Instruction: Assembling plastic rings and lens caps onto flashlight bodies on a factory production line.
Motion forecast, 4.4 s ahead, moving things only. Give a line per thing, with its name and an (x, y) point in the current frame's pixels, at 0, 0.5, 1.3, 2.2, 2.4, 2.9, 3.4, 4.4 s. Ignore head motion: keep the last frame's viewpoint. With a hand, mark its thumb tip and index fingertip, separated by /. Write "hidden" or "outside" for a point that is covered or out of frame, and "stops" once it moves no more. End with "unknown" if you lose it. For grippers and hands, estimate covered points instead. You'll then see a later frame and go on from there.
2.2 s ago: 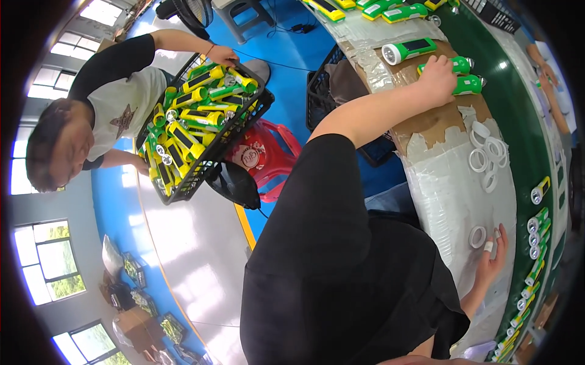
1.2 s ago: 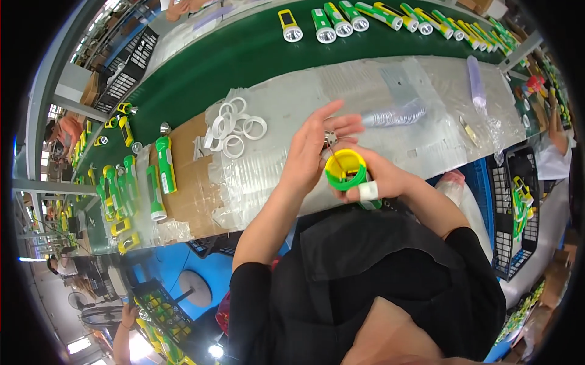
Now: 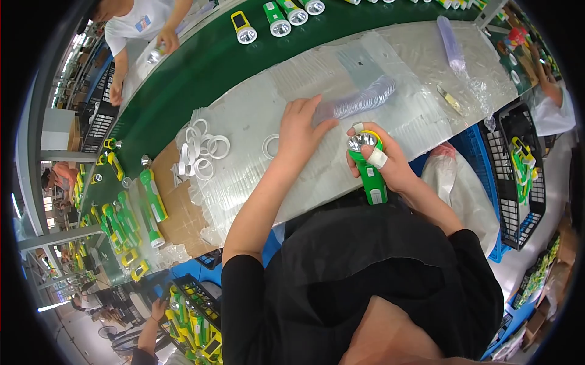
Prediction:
green and yellow flashlight: (370, 168) (349, 179) (310, 138) (311, 134) (313, 129) (324, 133) stops
white plastic ring: hidden hidden hidden (285, 105) (294, 105) (326, 97) stops
clear round lens: (321, 112) (335, 155) (309, 115) hidden hidden (327, 94) (335, 96) (333, 94)
left hand: (332, 122)/(320, 97) (325, 167)/(335, 140) (225, 138)/(208, 112) (293, 130)/(285, 109) (300, 135)/(296, 110) (336, 127)/(327, 101) stops
right hand: (362, 146)/(348, 134) (330, 165)/(317, 151) (294, 127)/(286, 108) (296, 125)/(279, 104) (309, 119)/(292, 79) (357, 107)/(341, 93) (338, 113)/(357, 87) (330, 117)/(338, 85)

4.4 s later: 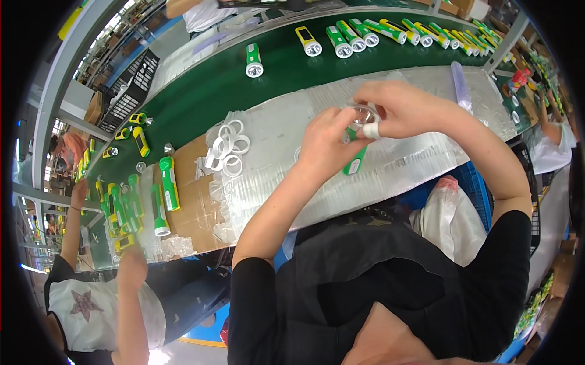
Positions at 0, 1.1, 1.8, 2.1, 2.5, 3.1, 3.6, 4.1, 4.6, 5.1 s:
green and yellow flashlight: (356, 148) (302, 83) (306, 50) stops
green and yellow flashlight: (169, 182) (169, 182) (164, 176) (209, 139) (337, 158) (366, 192) (389, 183) (370, 188) (358, 169) (350, 135)
white plastic ring: (363, 119) (304, 103) (303, 61) stops
clear round lens: (363, 118) hidden (303, 62) stops
clear round lens: hidden hidden hidden hidden hidden hidden (350, 131) (359, 166) (353, 146) (355, 114)
left hand: (368, 141)/(364, 120) (319, 131)/(306, 101) (168, 161)/(150, 152) (210, 124)/(189, 109) (286, 119)/(283, 109) (372, 183)/(377, 148) (357, 140)/(353, 118) (353, 173)/(361, 148) (333, 156)/(317, 127) (232, 143)/(210, 124)
right hand: (364, 133)/(373, 108) (313, 83)/(293, 72) (299, 82)/(285, 75) (248, 139)/(234, 111) (334, 173)/(320, 139) (349, 171)/(340, 158) (395, 155)/(376, 147) (358, 170)/(346, 160) (356, 149)/(340, 139) (354, 119)/(340, 104)

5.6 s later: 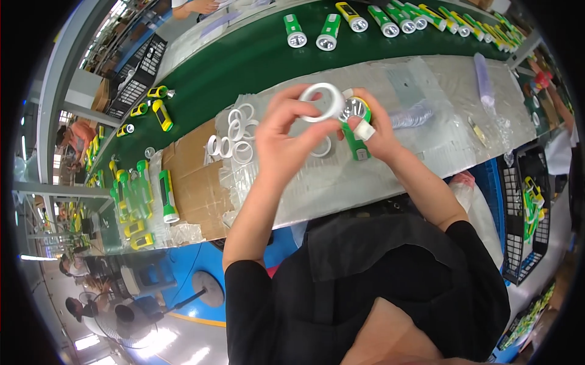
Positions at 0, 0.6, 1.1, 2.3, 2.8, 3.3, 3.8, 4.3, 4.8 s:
green and yellow flashlight: (356, 128) (363, 132) (375, 137) (378, 140) (370, 146) (285, 60) (302, 32) stops
green and yellow flashlight: (145, 182) (145, 182) (145, 182) (145, 182) (145, 182) (145, 182) (144, 177) (163, 141) (366, 153)
white plastic ring: (321, 102) (353, 108) (381, 112) (387, 108) (369, 112) (295, 77) (306, 41) stops
clear round lens: (353, 109) (352, 110) (379, 109) (386, 104) (374, 109) (337, 70) (305, 42) stops
left hand: (333, 121)/(318, 100) (362, 138)/(358, 108) (387, 136)/(380, 111) (389, 130)/(388, 108) (384, 126)/(357, 116) (275, 100)/(259, 72) (154, 180)/(139, 180) (158, 151)/(162, 146) (326, 114)/(339, 111)
right hand: (346, 119)/(340, 98) (371, 117)/(361, 85) (401, 125)/(388, 105) (383, 128)/(400, 103) (355, 159)/(355, 139) (300, 59)/(274, 54) (315, 25)/(294, 21) (285, 96)/(274, 91) (360, 143)/(339, 128)

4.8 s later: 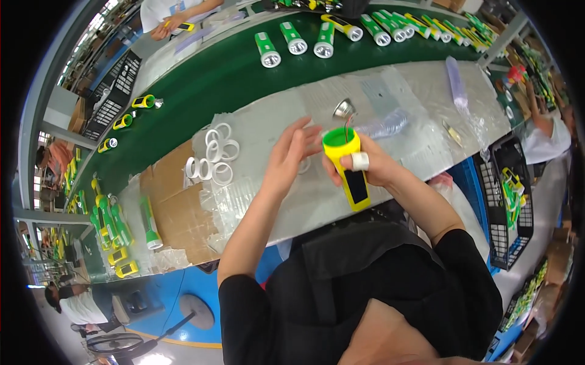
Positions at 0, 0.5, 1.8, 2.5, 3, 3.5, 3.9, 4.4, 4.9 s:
green and yellow flashlight: (348, 168) (371, 198) (363, 201) (334, 141) (335, 140) (346, 141) (345, 146) (351, 140) (341, 130)
white plastic ring: hidden hidden hidden (224, 133) (320, 119) (334, 117) (349, 114) (366, 111) (329, 100)
clear round lens: hidden hidden hidden (332, 124) (323, 121) (335, 119) (333, 111) (331, 103) (329, 96)
left hand: (305, 131)/(317, 127) (375, 197)/(372, 157) (354, 178)/(363, 163) (234, 137)/(221, 127) (329, 140)/(320, 109) (341, 145)/(338, 118) (361, 142)/(360, 117) (371, 131)/(363, 109) (343, 122)/(330, 100)
right hand: (342, 159)/(319, 145) (346, 181)/(336, 167) (353, 179)/(337, 172) (325, 134)/(319, 113) (318, 136)/(315, 108) (348, 133)/(341, 93) (372, 130)/(361, 108) (359, 107)/(369, 88) (335, 146)/(330, 114)

